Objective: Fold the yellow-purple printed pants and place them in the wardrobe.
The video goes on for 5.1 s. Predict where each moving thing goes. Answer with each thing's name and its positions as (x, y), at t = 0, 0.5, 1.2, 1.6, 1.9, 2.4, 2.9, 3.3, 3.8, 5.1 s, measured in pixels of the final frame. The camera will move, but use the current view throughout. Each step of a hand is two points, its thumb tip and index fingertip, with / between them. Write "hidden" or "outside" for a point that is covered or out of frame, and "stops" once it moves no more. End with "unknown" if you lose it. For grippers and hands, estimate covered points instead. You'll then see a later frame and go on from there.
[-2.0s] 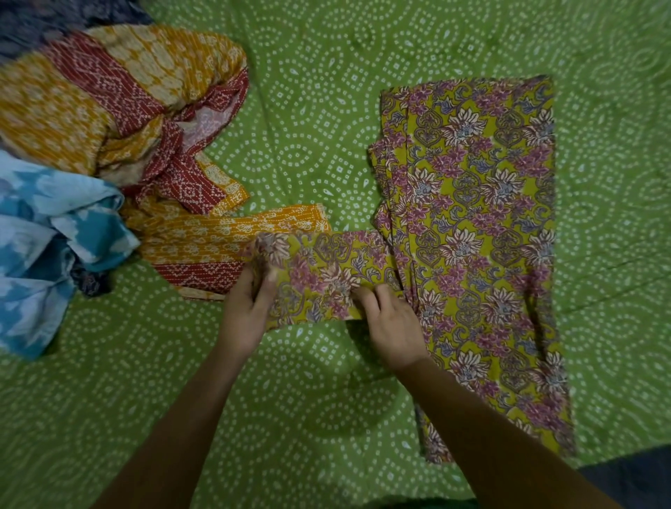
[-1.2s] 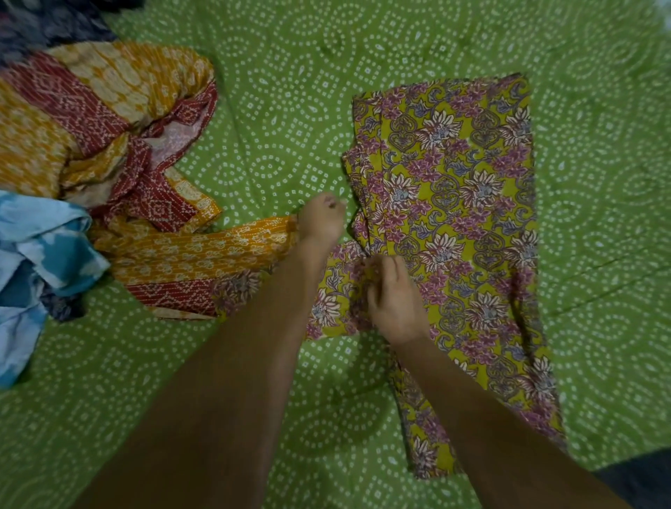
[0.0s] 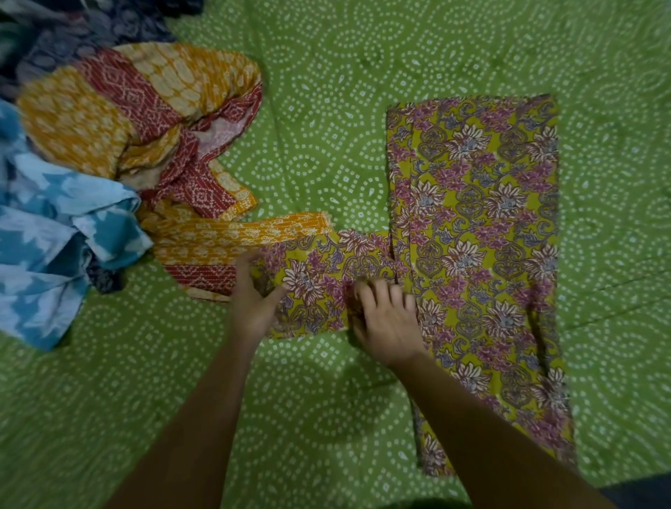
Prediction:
yellow-purple floral pants: (461, 273) (459, 275) (462, 278) (456, 279) (517, 284) (486, 282) (467, 277) (477, 276) (474, 276) (469, 303)
left hand: (283, 286)/(270, 256) (278, 311)/(253, 269) (269, 290)/(240, 285) (301, 302)/(254, 285) (437, 300)/(421, 253) (468, 301)/(434, 258) (436, 249)/(401, 212) (451, 351)/(442, 307) (412, 375)/(444, 347) (444, 355)/(424, 382)
right hand: (355, 322)/(363, 286) (364, 326)/(354, 296) (373, 396)/(374, 346) (509, 359)/(540, 333) (569, 328)/(522, 316) (545, 319)/(541, 325) (520, 322)/(519, 331) (522, 293)/(502, 304) (568, 387)/(523, 367) (535, 356)/(538, 369)

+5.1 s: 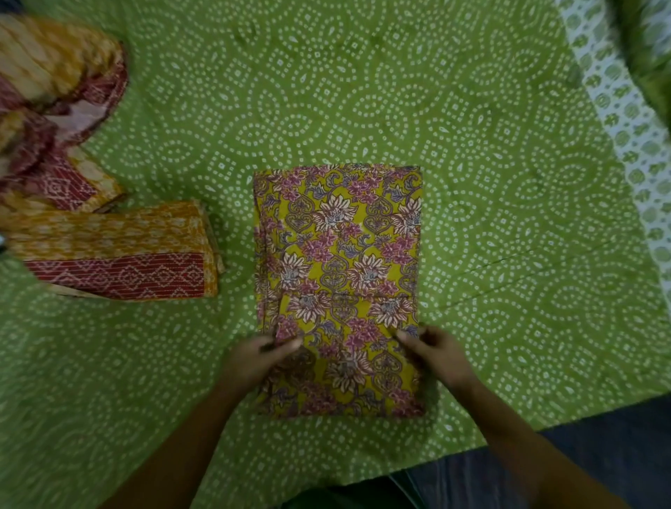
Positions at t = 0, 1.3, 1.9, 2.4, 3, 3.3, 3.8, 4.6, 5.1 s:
yellow-purple floral pants: (339, 289) (337, 221) (337, 222) (335, 221) (338, 221) (336, 221) (405, 287) hidden hidden
left hand: (304, 341)/(287, 367) (296, 229)/(292, 235) (279, 212)/(259, 214) (320, 236)/(321, 204) (256, 227)/(237, 238) (293, 192)/(265, 209) (301, 220)/(280, 242) unknown
right hand: (395, 337)/(405, 348) (393, 236)/(395, 257) (388, 180)/(395, 190) (342, 216)/(348, 186) (414, 221)/(432, 218) (382, 198)/(391, 214) (587, 301)/(568, 295) unknown

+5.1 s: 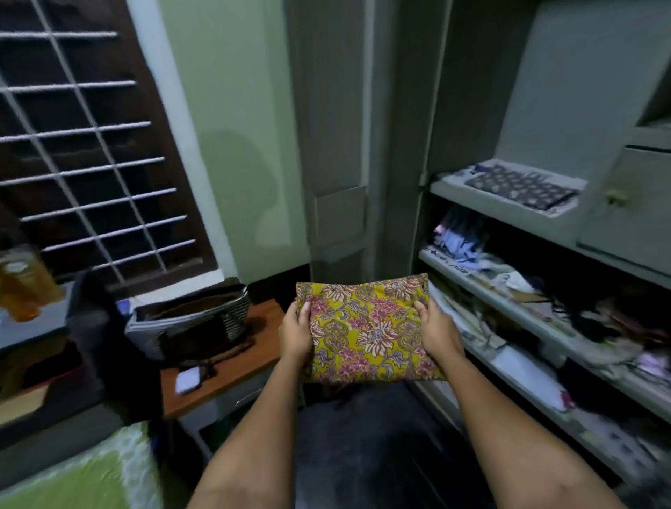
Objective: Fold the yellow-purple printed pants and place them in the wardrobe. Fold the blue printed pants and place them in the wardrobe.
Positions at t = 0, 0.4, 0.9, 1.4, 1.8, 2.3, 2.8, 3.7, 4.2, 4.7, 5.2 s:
yellow-purple floral pants: (367, 330) (439, 240) (489, 173) (513, 174) (513, 183) (513, 179) (513, 179) hidden hidden hidden hidden
left hand: (311, 297)/(309, 297) (405, 207)/(408, 211) (461, 152)/(463, 155) (513, 149)/(512, 150) (517, 172)/(511, 163) (510, 95)/(512, 105) (462, 143)/(469, 152) (644, 326)/outside unknown
right hand: (422, 298)/(423, 299) (503, 238)/(504, 247) (547, 173)/(552, 181) (558, 172)/(569, 167) (539, 178)/(562, 180) (567, 111)/(580, 129) (527, 163)/(550, 194) unknown

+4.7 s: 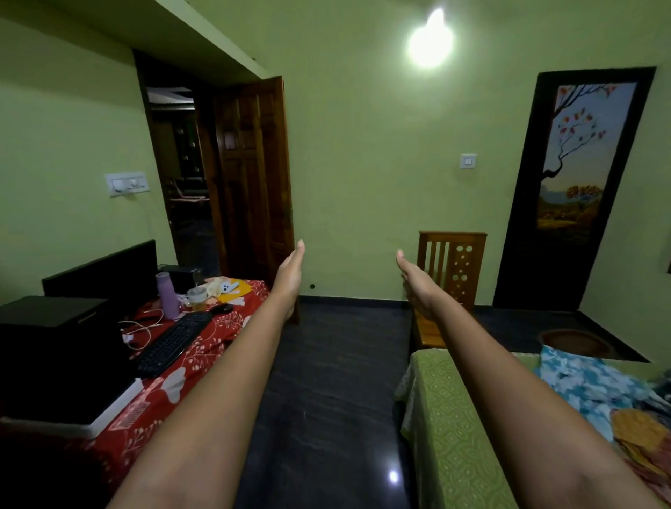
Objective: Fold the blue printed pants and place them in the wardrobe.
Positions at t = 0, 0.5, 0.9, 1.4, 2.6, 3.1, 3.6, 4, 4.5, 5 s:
blue pants with white flowers: (587, 386) (587, 386) (587, 386) (587, 386) (587, 386) (587, 386) (572, 383) (568, 381) (532, 372) (566, 321)
left hand: (301, 241)/(299, 247) (332, 195)/(328, 200) (347, 195)/(344, 200) (402, 183)/(402, 189) (558, 214)/(570, 226) (559, 320)/(560, 325) (542, 374)/(544, 361) (531, 373)/(531, 367) (508, 364)/(520, 362) (540, 309)/(552, 310)
right hand: (395, 250)/(399, 260) (390, 206)/(396, 216) (392, 202)/(397, 211) (440, 187)/(447, 195) (587, 236)/(611, 254) (590, 346)/(599, 358) (552, 386)/(578, 396) (551, 395)/(551, 393) (534, 380)/(535, 388) (587, 273)/(582, 273)

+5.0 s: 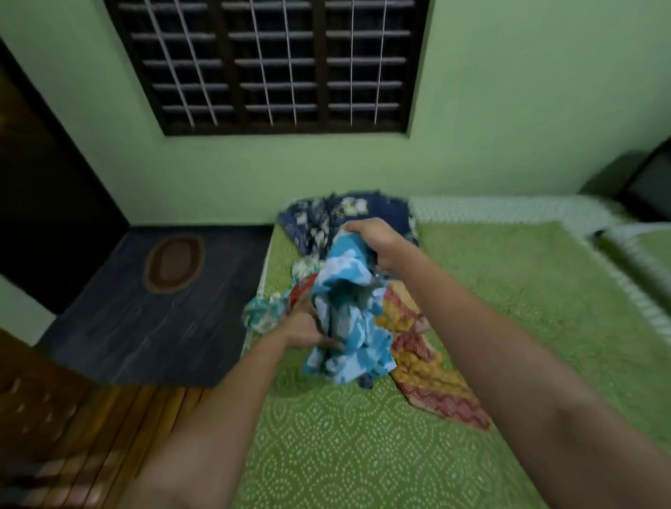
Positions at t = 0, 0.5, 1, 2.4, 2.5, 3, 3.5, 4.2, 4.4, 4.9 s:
blue pants with white flowers: (349, 310) (334, 303) (311, 287) (301, 289) (306, 297) (341, 329) (322, 305) (315, 331) (310, 325) (328, 261)
left hand: (345, 341)/(333, 317) (362, 100)/(352, 114) (226, 38)/(232, 51) (261, 140)/(266, 138) (240, 200)/(218, 155) (298, 254)/(301, 262) (297, 205)/(326, 228) (202, 205)/(242, 234) (186, 210)/(199, 220) (147, 123)/(136, 124)
right hand: (341, 231)/(346, 239) (374, 183)/(358, 153) (386, 305)/(389, 297) (374, 283)/(377, 283) (371, 232)/(362, 238) (433, 264)/(438, 259) (384, 208)/(385, 208) (405, 255)/(395, 274) (438, 184)/(432, 204) (461, 104)/(449, 128)

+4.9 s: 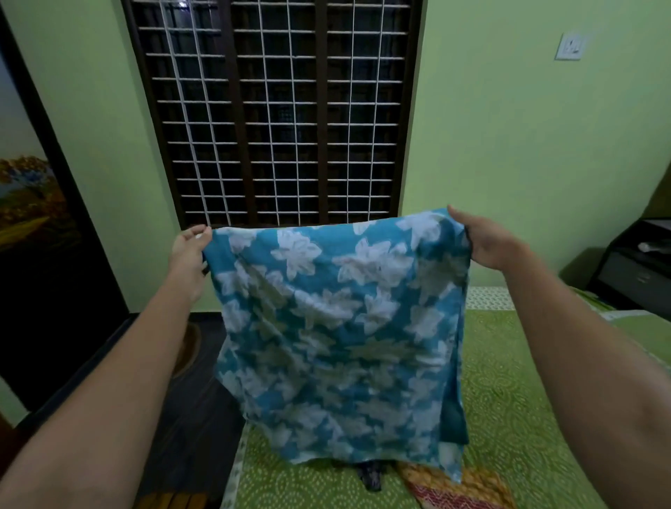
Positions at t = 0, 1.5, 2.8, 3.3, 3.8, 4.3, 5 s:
blue pants with white flowers: (341, 341) (348, 371) (413, 308) (384, 318) (342, 333) (313, 326) (512, 464)
left hand: (211, 230)/(204, 232) (236, 250)/(225, 256) (375, 155)/(381, 152) (376, 171)/(386, 157) (307, 187)/(315, 189) (284, 209)/(286, 212) (459, 303)/(460, 302)
right hand: (439, 220)/(433, 236) (459, 246)/(468, 250) (384, 151)/(383, 152) (378, 169)/(383, 162) (390, 235)/(356, 217) (397, 289)/(408, 282) (642, 356)/(669, 370)

